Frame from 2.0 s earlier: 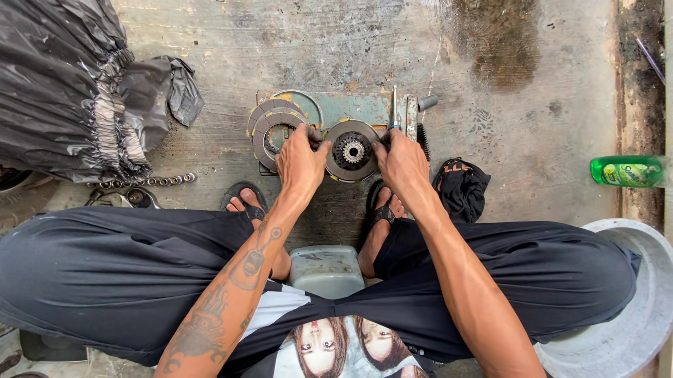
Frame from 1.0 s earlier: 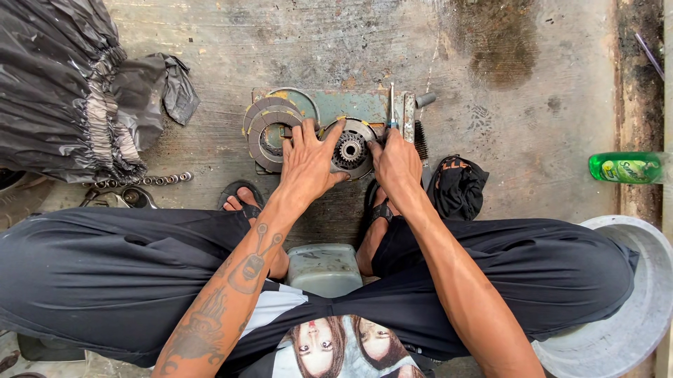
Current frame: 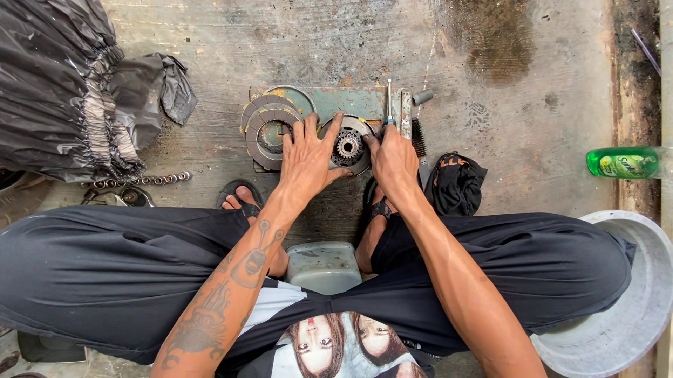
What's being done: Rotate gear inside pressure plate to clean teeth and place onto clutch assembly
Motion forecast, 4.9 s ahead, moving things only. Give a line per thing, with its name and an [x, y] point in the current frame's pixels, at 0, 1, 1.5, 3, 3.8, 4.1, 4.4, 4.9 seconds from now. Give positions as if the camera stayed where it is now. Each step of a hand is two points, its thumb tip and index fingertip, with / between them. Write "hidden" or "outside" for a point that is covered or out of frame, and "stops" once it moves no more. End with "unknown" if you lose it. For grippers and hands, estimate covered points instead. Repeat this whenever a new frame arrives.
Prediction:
steel clutch plate with inner teeth: [347, 145] [346, 145] [347, 146] [355, 134] [351, 142] [344, 145] [331, 134] [314, 126]
small dark piece of sandpaper: hidden hidden hidden hidden hidden hidden [398, 99] [342, 140]
left hand: [349, 174]/[339, 113] [341, 168]/[336, 112] [340, 175]/[339, 113] [335, 127]/[329, 113] [345, 114]/[363, 138] [325, 109]/[363, 115] [297, 94]/[353, 87] [283, 108]/[323, 70]
right hand: [366, 137]/[381, 142] [371, 137]/[377, 138] [370, 135]/[378, 138] [388, 120]/[380, 125] [387, 106]/[382, 114] [373, 112]/[367, 115] [399, 107]/[389, 72] [336, 146]/[338, 140]

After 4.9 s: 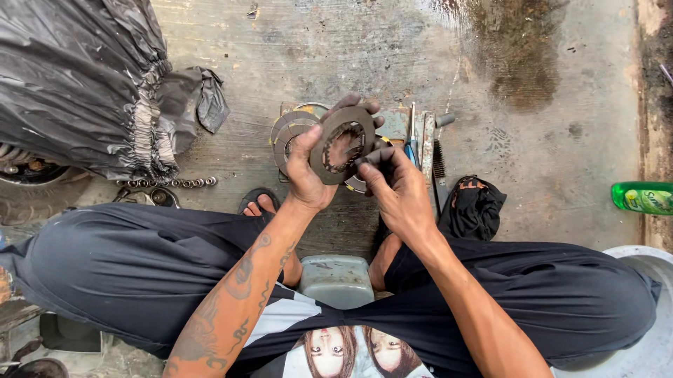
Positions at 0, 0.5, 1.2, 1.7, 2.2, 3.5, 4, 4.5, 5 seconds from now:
steel clutch plate with inner teeth: [343, 145] [354, 154] [349, 149] [356, 151] [339, 142] [355, 150] stops
small dark piece of sandpaper: [367, 159] [354, 163] [356, 161] [355, 163] [374, 153] [352, 163] stops
left hand: [317, 127]/[356, 94] [345, 148]/[378, 111] [336, 134]/[370, 100] [344, 139]/[377, 108] [320, 123]/[350, 92] [344, 140]/[379, 111] [342, 137]/[377, 109] [337, 132]/[372, 101] [345, 140]/[378, 110]
right hand: [361, 165]/[363, 158] [357, 164]/[354, 160] [357, 164]/[352, 159] [359, 164]/[356, 162] [373, 156]/[370, 152] [351, 165]/[349, 172] [352, 165]/[349, 174] [357, 168]/[354, 169] [351, 168]/[347, 173]

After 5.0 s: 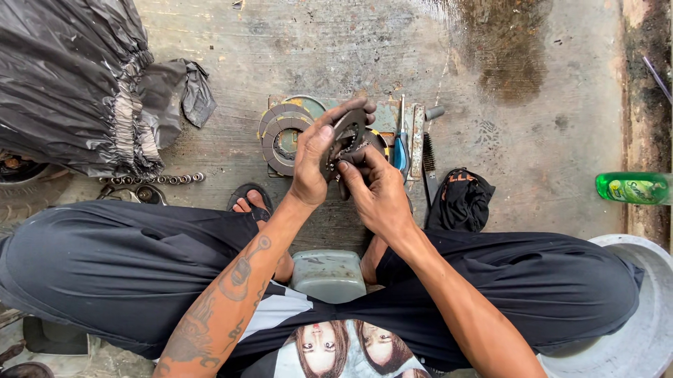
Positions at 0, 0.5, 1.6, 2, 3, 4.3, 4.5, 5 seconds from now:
small dark piece of sandpaper: [341, 159] [341, 159] [361, 150] [361, 146] [342, 157] [363, 147] [363, 144] [346, 154]
left hand: [333, 131]/[366, 101] [333, 132]/[367, 102] [301, 114]/[348, 79] [315, 118]/[349, 88] [332, 130]/[364, 97] [309, 117]/[357, 88] [312, 119]/[350, 87] [334, 135]/[369, 98]
right hand: [341, 160]/[337, 166] [342, 161]/[338, 167] [362, 152]/[358, 153] [365, 148]/[363, 149] [346, 164]/[339, 162] [366, 151]/[361, 148] [367, 149]/[361, 145] [345, 163]/[339, 161]

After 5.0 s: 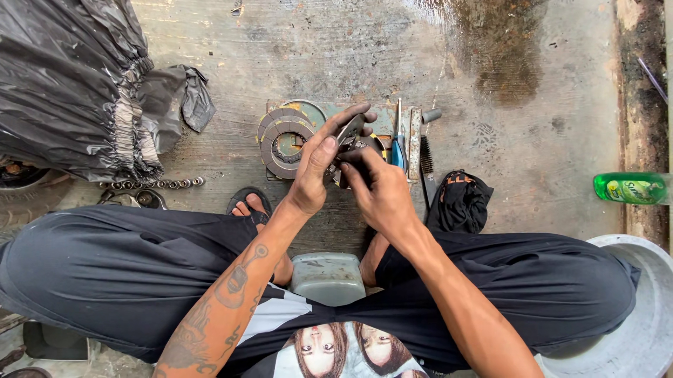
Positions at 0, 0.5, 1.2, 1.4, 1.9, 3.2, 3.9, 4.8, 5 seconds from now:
steel clutch plate with inner teeth: [344, 145] [327, 142] [327, 140] [331, 141] [341, 146] [314, 132] [328, 142] [340, 143] [342, 144]
small dark piece of sandpaper: [343, 159] [351, 156] [357, 152] [348, 154] [339, 160] [355, 154] [357, 149] [341, 157] [340, 157]
left hand: [330, 139]/[364, 103] [299, 123]/[336, 90] [305, 119]/[341, 91] [310, 122]/[344, 93] [330, 135]/[361, 105] [288, 112]/[315, 78] [304, 122]/[338, 93] [327, 133]/[360, 105] [325, 135]/[358, 104]
right hand: [342, 167]/[336, 165] [355, 159]/[351, 157] [361, 156]/[357, 153] [350, 159]/[347, 152] [342, 166]/[336, 163] [354, 159]/[348, 157] [359, 150]/[355, 149] [344, 164]/[338, 164] [344, 163]/[338, 164]

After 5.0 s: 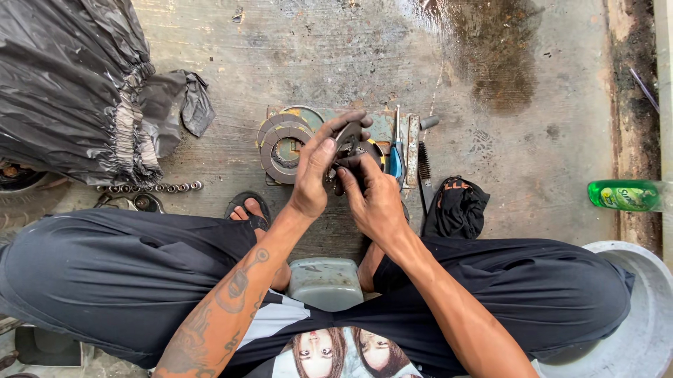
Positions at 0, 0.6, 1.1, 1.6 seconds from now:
steel clutch plate with inner teeth: [343, 150] [323, 142] [332, 148] [346, 148]
small dark piece of sandpaper: [341, 163] [350, 162] [354, 157] [340, 164]
left hand: [326, 141]/[359, 111] [296, 126]/[330, 88] [315, 133]/[350, 104] [332, 141]/[361, 109]
right hand: [344, 168]/[338, 170] [352, 165]/[348, 163] [356, 160]/[352, 158] [341, 168]/[337, 167]

